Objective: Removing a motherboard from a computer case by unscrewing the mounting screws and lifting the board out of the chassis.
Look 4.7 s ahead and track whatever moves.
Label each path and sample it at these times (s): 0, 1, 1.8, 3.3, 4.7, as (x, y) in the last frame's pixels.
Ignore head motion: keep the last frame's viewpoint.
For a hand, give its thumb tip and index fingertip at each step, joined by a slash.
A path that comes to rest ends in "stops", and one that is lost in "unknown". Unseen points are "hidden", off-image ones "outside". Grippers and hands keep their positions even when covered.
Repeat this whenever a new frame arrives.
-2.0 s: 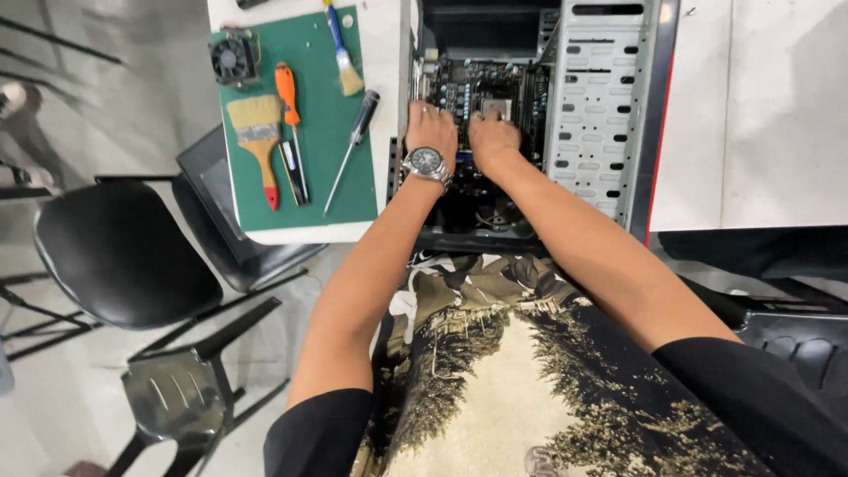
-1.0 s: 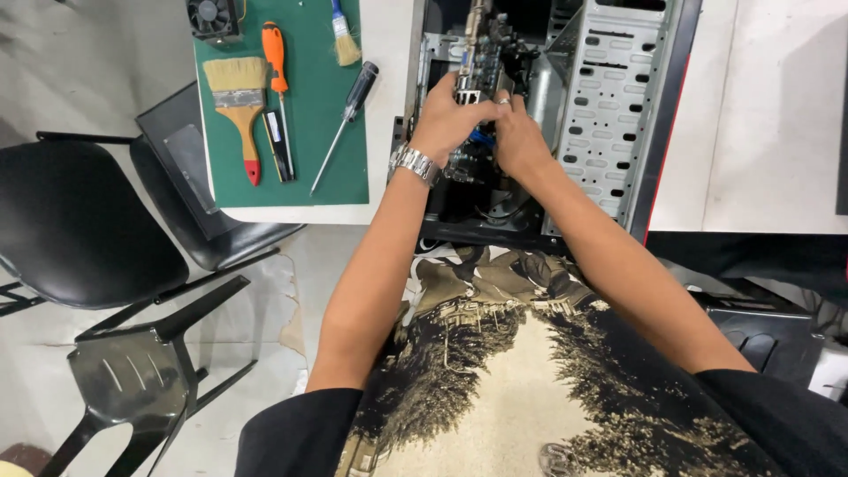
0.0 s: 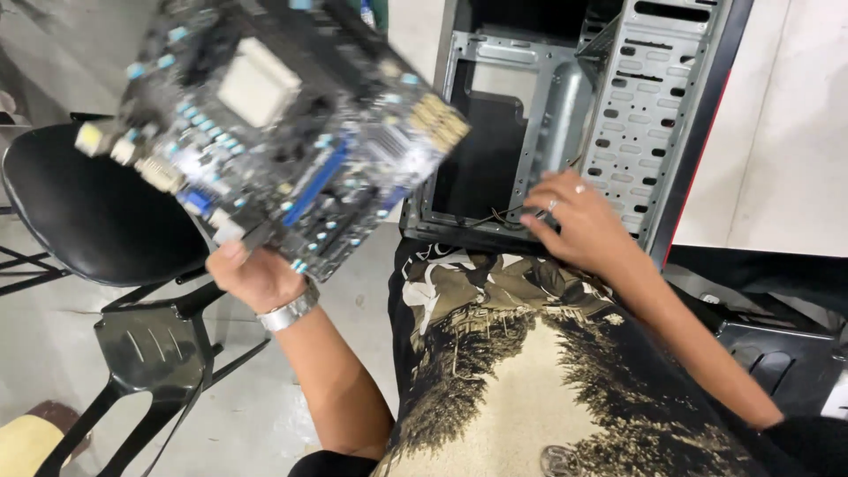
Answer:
black motherboard: (272, 126) (247, 143) (555, 77) (478, 123) (350, 127)
computer case: (570, 113) (641, 104) stops
wide wooden paintbrush: (272, 97) (272, 97) (272, 97) (276, 84) (221, 93)
orange-handled screwdriver: (311, 75) (311, 75) (311, 75) (320, 73) (239, 81)
black RAM stick: (306, 135) (306, 135) (306, 135) (304, 116) (237, 184)
left hand: (231, 239)/(225, 179) (244, 258)/(216, 219) (467, 187)/(500, 84) (333, 125)/(301, 97) (252, 167)/(248, 110)
right hand: (522, 219)/(524, 206) (517, 213)/(512, 173) (619, 145)/(604, 65) (535, 136)/(507, 128) (375, 85)/(384, 106)

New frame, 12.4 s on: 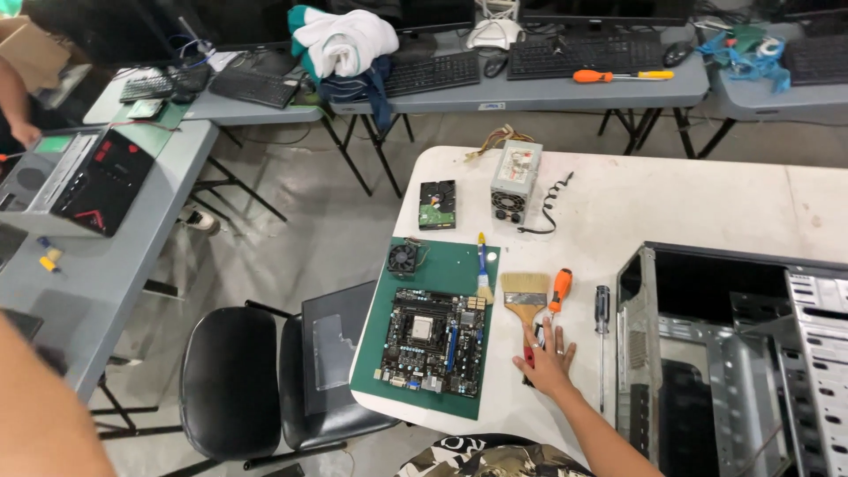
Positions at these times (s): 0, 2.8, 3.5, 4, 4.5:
right hand: (515, 358)/(525, 325) (476, 334)/(476, 326) (504, 311)/(519, 286) (479, 290)/(493, 286) unknown

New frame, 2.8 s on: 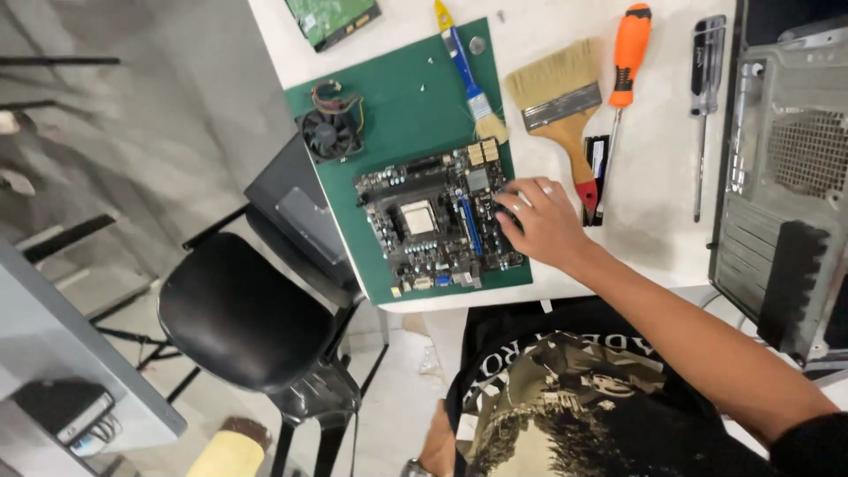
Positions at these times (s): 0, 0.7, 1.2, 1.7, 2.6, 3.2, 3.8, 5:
computer case: (802, 172) (802, 172) (802, 172) (802, 172) (802, 172) (802, 172) (802, 172) outside
wide wooden paintbrush: (563, 119) (568, 89) (569, 102) stops
screwdriver with clear dark handle: (702, 117) (702, 117) (702, 117) (702, 117) (702, 117) (691, 153) (754, 367) outside
right hand: (502, 212)/(499, 199) (529, 146)/(545, 95) (480, 135)/(496, 108) unknown

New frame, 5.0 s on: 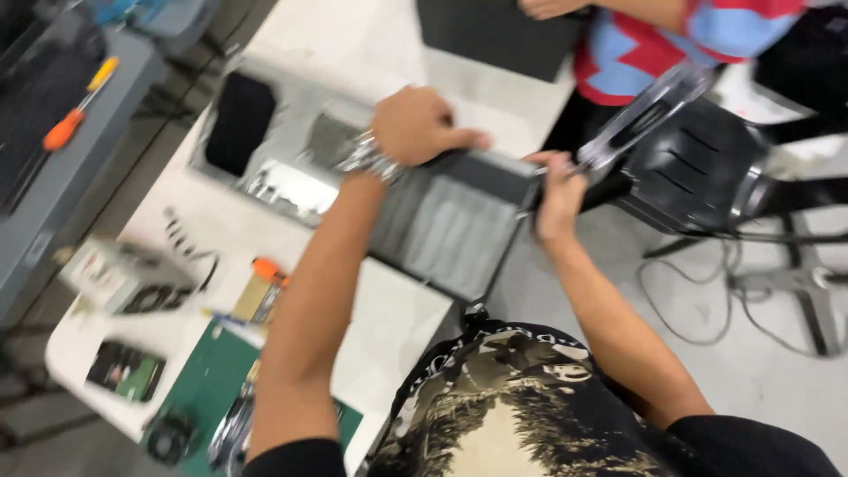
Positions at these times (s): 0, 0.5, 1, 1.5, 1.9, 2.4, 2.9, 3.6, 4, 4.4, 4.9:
computer case: (371, 179) (412, 146) (433, 186) (404, 193) (388, 182) (384, 179) (382, 183) (381, 185) (396, 191) (424, 193) (451, 196)
screwdriver with clear dark handle: (596, 156) (593, 142) (610, 208) (607, 222) (602, 223) (600, 220) (599, 224) (595, 228) (608, 221) (610, 222) (622, 216)
left hand: (486, 128)/(431, 138) (377, 223)/(363, 179) (406, 338)/(410, 280) (410, 351)/(413, 344) (413, 357)/(409, 327) (404, 345)/(413, 341) (414, 353)/(407, 340) (406, 355)/(405, 348) (407, 355)/(408, 348) (408, 358)/(408, 340) (416, 355)/(411, 336)
right hand: (554, 158)/(524, 162) (564, 152)/(534, 162) (574, 209)/(561, 219) (574, 223)/(543, 230) (568, 221)/(534, 229) (560, 219)/(530, 229) (562, 222)/(532, 230) (557, 224)/(528, 234) (569, 222)/(544, 228) (570, 223)/(559, 247) (583, 219)/(573, 242)

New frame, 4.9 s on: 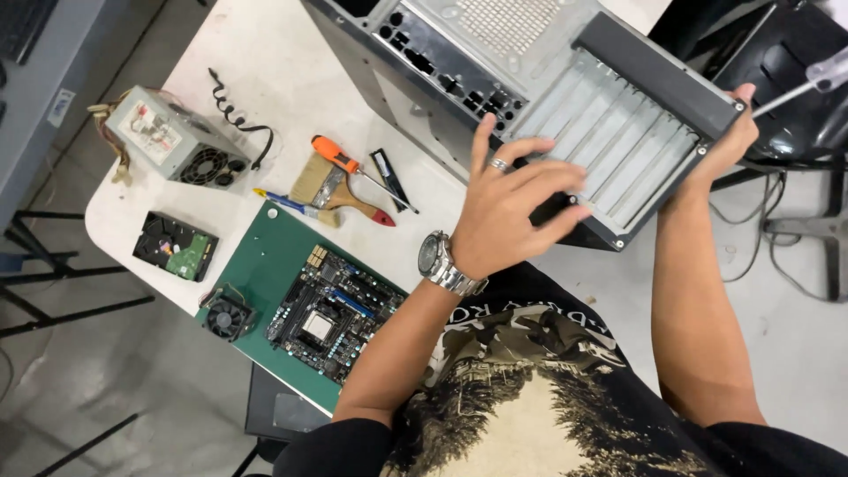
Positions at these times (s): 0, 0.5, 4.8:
computer case: (530, 86) (530, 90) (440, 131)
left hand: (589, 204)/(579, 186) (578, 206)/(574, 193) (519, 170)/(515, 169)

